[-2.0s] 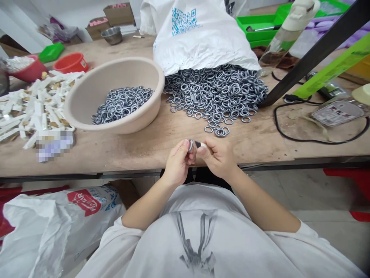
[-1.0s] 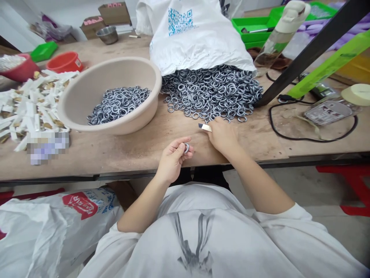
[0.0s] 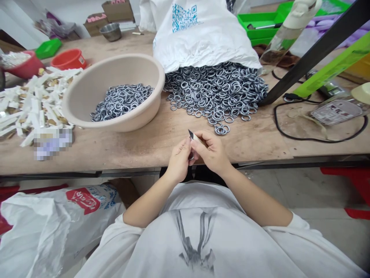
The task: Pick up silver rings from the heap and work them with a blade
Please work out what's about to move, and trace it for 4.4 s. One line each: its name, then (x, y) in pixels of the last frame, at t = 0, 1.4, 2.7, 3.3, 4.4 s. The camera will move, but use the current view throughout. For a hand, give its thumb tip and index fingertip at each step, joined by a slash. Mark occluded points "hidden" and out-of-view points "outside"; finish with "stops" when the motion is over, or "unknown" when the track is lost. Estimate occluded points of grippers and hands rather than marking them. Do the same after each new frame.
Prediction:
small blade with cream handle: (194, 137) (205, 132) (194, 142) (221, 114) (191, 146)
bunch of silver rings: (191, 154) (188, 148) (186, 158) (178, 148) (183, 154)
left hand: (192, 137)/(193, 149) (187, 132)/(191, 141) (193, 143)/(190, 153) (181, 133)/(181, 141) (189, 135)/(185, 148)
right hand: (189, 139)/(189, 141) (191, 133)/(197, 139) (186, 141)/(189, 141) (217, 117)/(218, 115) (188, 150)/(200, 156)

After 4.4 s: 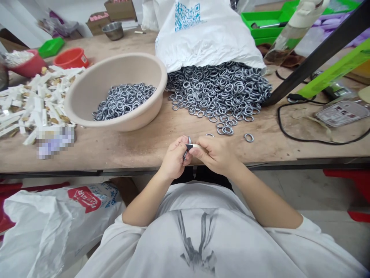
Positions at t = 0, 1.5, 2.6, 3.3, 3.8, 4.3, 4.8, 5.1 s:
small blade with cream handle: (193, 146) (205, 129) (220, 126) (207, 137) (199, 147) (233, 126) (228, 121) (209, 136)
bunch of silver rings: (185, 154) hidden (180, 154) (189, 163) (187, 164) (184, 156) (185, 160) (192, 160)
left hand: (192, 136)/(187, 148) (195, 138)/(194, 150) (187, 141)/(189, 138) (201, 140)/(196, 151) (196, 138)/(192, 149) (193, 143)/(194, 143) (198, 138)/(190, 145) (205, 136)/(203, 149)
right hand: (191, 150)/(203, 156) (199, 133)/(194, 141) (217, 130)/(220, 128) (196, 142)/(195, 140) (196, 151)/(207, 159) (223, 126)/(230, 123) (223, 123)/(221, 123) (203, 137)/(199, 139)

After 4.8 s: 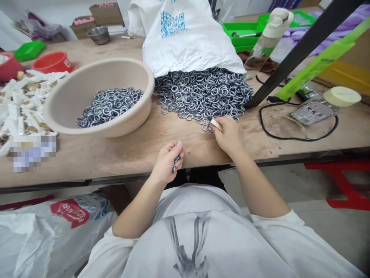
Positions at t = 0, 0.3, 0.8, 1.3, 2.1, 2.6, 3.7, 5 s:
small blade with cream handle: (216, 124) (198, 139) (200, 145) (195, 142) (197, 134) (201, 141) (211, 126) (193, 137)
silver ring: hidden (192, 143) (186, 146) (183, 146) (185, 154) (186, 153) (178, 153) hidden
left hand: (186, 142)/(180, 149) (194, 139)/(193, 151) (186, 139)/(182, 148) (185, 144)/(187, 146) (187, 152)/(184, 163) (188, 150)/(186, 158) (184, 149)/(181, 157) (189, 142)/(184, 152)
right hand: (211, 125)/(210, 126) (192, 140)/(189, 142) (189, 147)/(187, 144) (183, 147)/(182, 142) (197, 133)/(199, 145) (189, 146)/(188, 149) (202, 130)/(208, 128) (187, 140)/(190, 146)

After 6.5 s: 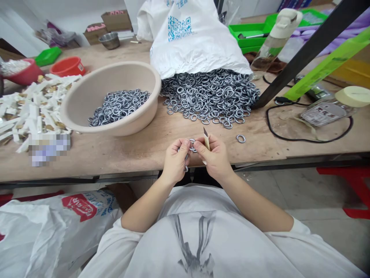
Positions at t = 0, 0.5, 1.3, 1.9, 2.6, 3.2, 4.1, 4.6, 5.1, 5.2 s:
small blade with cream handle: (206, 140) (203, 144) (194, 152) (243, 136) (210, 137) (194, 151) (206, 126) (201, 130) (191, 149) (190, 150)
bunch of silver rings: (187, 161) (187, 164) (183, 164) (193, 146) (178, 142) stops
silver ring: (240, 139) (240, 139) (240, 139) (221, 142) (198, 145) (188, 144) hidden hidden hidden hidden
silver ring: hidden hidden hidden hidden hidden hidden hidden (192, 138) (186, 143) (187, 144)
left hand: (191, 139)/(189, 148) (195, 143)/(192, 153) (193, 144)/(188, 153) (188, 139)/(189, 140) (194, 141)/(203, 153) (189, 139)/(187, 152) (180, 140)/(182, 148) (186, 141)/(190, 143) (186, 140)/(186, 153) (187, 141)/(186, 152)
right hand: (193, 142)/(196, 142) (191, 146)/(191, 144) (190, 152)/(198, 163) (236, 138)/(240, 137) (200, 138)/(202, 141) (192, 153)/(193, 158) (196, 131)/(200, 132) (192, 133)/(193, 141) (189, 150)/(192, 156) (187, 154)/(192, 159)

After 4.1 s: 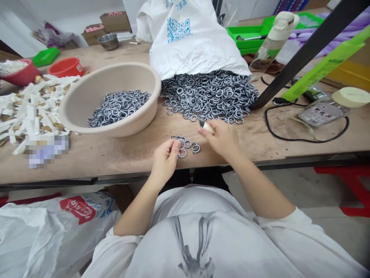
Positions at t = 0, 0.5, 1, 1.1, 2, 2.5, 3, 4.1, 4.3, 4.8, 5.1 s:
small blade with cream handle: (207, 127) (203, 130) (193, 149) (191, 150) (197, 118) (213, 130) (212, 131) (210, 131) stops
bunch of silver rings: (185, 146) (185, 146) (185, 146) (185, 146) (183, 148) (188, 142) (184, 145) (189, 159) (190, 164) hidden hidden
silver ring: hidden (193, 138) (188, 144) (188, 144) hidden hidden hidden hidden hidden hidden hidden
left hand: (182, 141)/(183, 148) (187, 142)/(191, 144) (187, 141)/(187, 154) (189, 142)/(187, 153) (173, 138)/(175, 134) (194, 148)/(194, 144) (187, 131)/(181, 136) (193, 168)/(195, 156) (192, 169)/(187, 161) (114, 79)/(109, 80) (188, 105)/(187, 97)
right hand: (196, 132)/(201, 133) (194, 134)/(194, 142) (190, 151)/(194, 157) (189, 155)/(193, 160) (194, 123)/(196, 118) (207, 129)/(204, 135) stops

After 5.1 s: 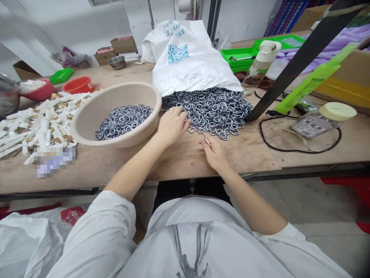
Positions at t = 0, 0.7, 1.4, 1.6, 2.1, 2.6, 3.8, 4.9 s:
small blade with cream handle: (207, 141) (208, 142) (207, 131) (248, 120) (223, 143) (201, 161) (209, 154) (189, 166)
silver ring: hidden hidden hidden hidden (190, 140) (188, 159) (183, 162) hidden
silver ring: hidden (206, 157) (206, 157) (206, 157) (206, 157) hidden (206, 158) (186, 159)
left hand: (186, 119)/(185, 111) (192, 125)/(191, 125) (194, 129)/(192, 132) (195, 135)/(192, 133) (195, 146)/(194, 141) (188, 156)/(190, 163) (185, 159)/(186, 163) (189, 156)/(184, 168)
right hand: (202, 141)/(200, 147) (203, 140)/(200, 147) (199, 131)/(199, 133) (239, 121)/(239, 125) (215, 142)/(214, 145) (186, 167)/(193, 169) (201, 158)/(204, 154) (186, 168)/(198, 175)

